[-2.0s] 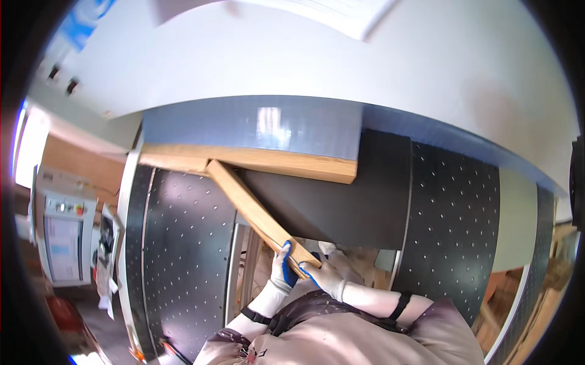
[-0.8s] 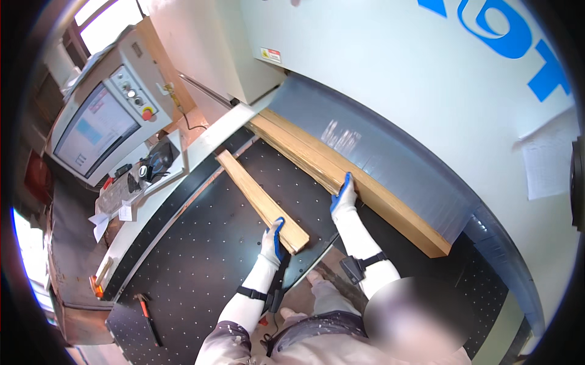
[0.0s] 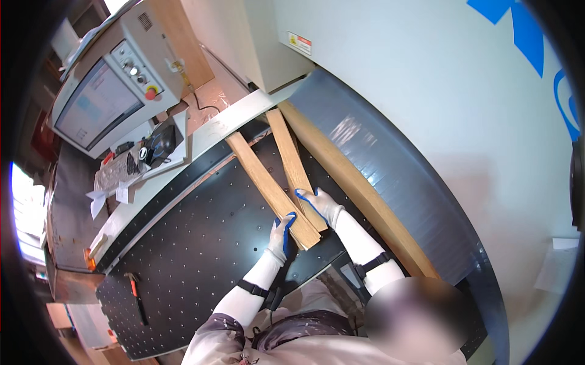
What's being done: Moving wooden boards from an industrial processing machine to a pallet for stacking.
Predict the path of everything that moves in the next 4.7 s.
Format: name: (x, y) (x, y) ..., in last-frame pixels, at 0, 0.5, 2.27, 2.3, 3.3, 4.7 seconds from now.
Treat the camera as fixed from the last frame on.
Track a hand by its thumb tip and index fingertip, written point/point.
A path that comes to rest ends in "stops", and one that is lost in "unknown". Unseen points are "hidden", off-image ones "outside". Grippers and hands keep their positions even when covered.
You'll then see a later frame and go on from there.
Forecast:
bundle of narrow wood strips: (272, 192) (252, 265) outside outside hidden hidden
bundle of narrow wood strips: (294, 169) (261, 259) outside outside hidden hidden
left hand: (290, 217)/(292, 212) (261, 302)/(262, 289) outside outside (82, 309)/(82, 301) (149, 330)/(149, 319)
right hand: (297, 191)/(308, 194) (266, 287)/(263, 281) outside outside (99, 311)/(103, 308) outside

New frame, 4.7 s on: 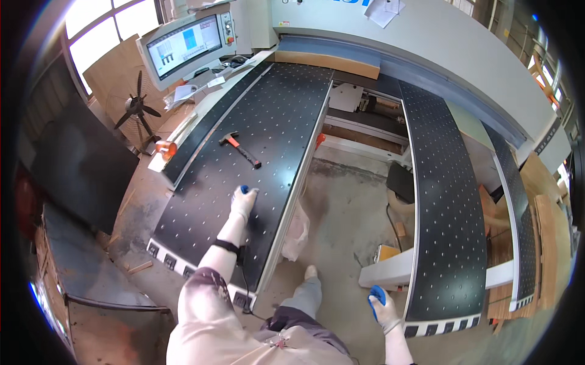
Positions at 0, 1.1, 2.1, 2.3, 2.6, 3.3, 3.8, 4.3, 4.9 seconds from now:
claw hammer with orange and black handle: (240, 150) (217, 112) (216, 88) stops
left hand: (257, 189)/(248, 189) (213, 124)/(207, 122) (286, 125)/(280, 118) (294, 124)/(287, 117) (289, 122)/(282, 116) (328, 110)/(325, 111) (330, 105)/(330, 109) (333, 95)/(334, 97) (337, 96)/(338, 97)
right hand: (370, 297)/(373, 287) (355, 148)/(354, 147) (338, 123)/(339, 123) (343, 106)/(345, 106) (350, 96)/(350, 96) (373, 87)/(373, 86) (395, 92)/(392, 99) (386, 84)/(382, 91) (373, 77)/(370, 80)

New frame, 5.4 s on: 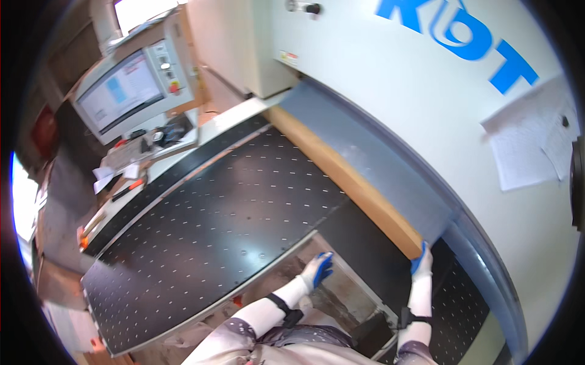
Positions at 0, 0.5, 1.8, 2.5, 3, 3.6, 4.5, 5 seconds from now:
small stack of cut wooden boards: (388, 219) (387, 212) (339, 269) (371, 296) (337, 310) (136, 335) hidden hidden
left hand: (327, 255)/(330, 253) (329, 252)/(330, 253) (292, 287)/(299, 285) (323, 265)/(328, 275) (265, 294)/(274, 288) outside/(128, 356) unknown
right hand: (426, 242)/(420, 239) (431, 240)/(425, 236) (382, 319)/(371, 305) (412, 341)/(401, 330) (400, 346)/(390, 338) (174, 311)/(180, 303) unknown

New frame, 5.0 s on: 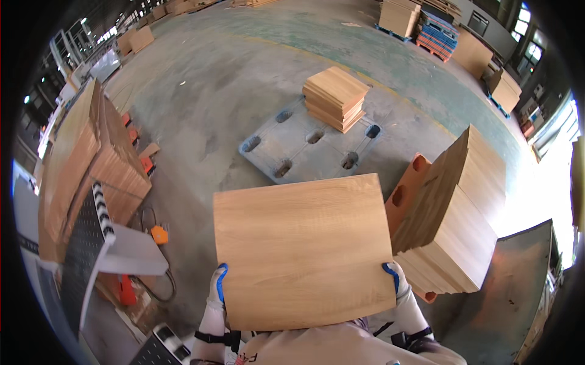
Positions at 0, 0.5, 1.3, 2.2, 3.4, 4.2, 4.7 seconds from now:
small stack of cut wooden boards: (303, 254) (273, 140) (295, 105) (304, 136) (311, 132) stops
left hand: (222, 266)/(236, 258) (210, 139)/(221, 141) (262, 92)/(266, 100) (281, 122)/(284, 129) (285, 120)/(281, 126) (340, 156)/(337, 156) (368, 305)/(372, 308)
right hand: (386, 262)/(373, 255) (332, 148)/(324, 151) (329, 123)/(322, 129) (325, 153)/(322, 156) (310, 172)/(307, 175) (214, 257)/(213, 253) (262, 354)/(259, 362)

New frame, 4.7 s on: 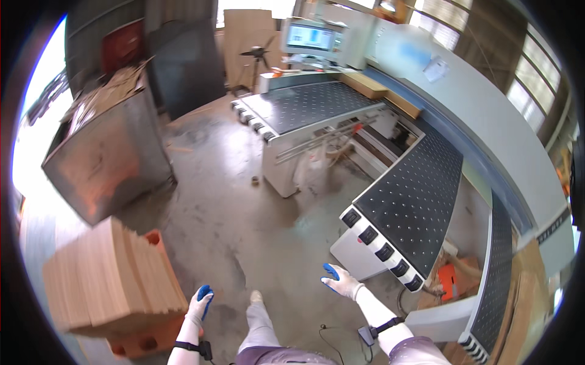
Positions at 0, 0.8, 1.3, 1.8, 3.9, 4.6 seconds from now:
left hand: (210, 294)/(207, 285) (334, 158)/(336, 160) (380, 149)/(381, 154) (384, 128)/(386, 132) (369, 95)/(360, 100) (370, 94)/(361, 99)
right hand: (323, 279)/(328, 265) (381, 218)/(395, 224) (378, 201)/(383, 218) (395, 147)/(400, 154) unknown

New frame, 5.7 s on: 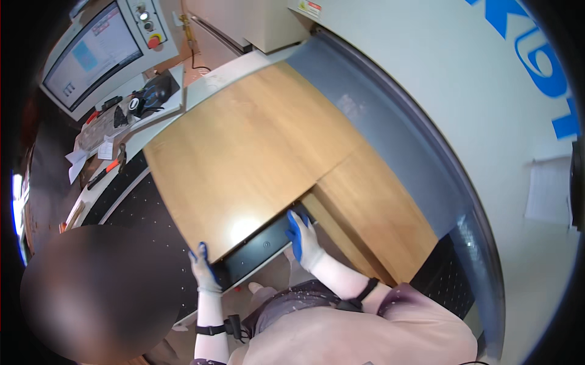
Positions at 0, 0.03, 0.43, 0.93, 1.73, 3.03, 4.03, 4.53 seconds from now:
small stack of cut wooden boards: (379, 210) (379, 210) (379, 210) (363, 230) (354, 253) (349, 289) (134, 345) outside
thick stack of wooden panels: (219, 182) (218, 182) (186, 210) (184, 206) (184, 206) (184, 206) hidden hidden
left hand: (205, 242)/(201, 236) (196, 247)/(195, 240) (159, 268)/(162, 259) (276, 297)/(276, 278) (303, 285)/(304, 271) (284, 293)/(295, 271) outside outside
right hand: (298, 215)/(299, 212) (303, 228)/(300, 223) (407, 303)/(394, 297) (396, 292)/(385, 282) (394, 306)/(385, 293) (411, 333)/(399, 316) (112, 337)/(116, 328) (107, 363)/(112, 361)

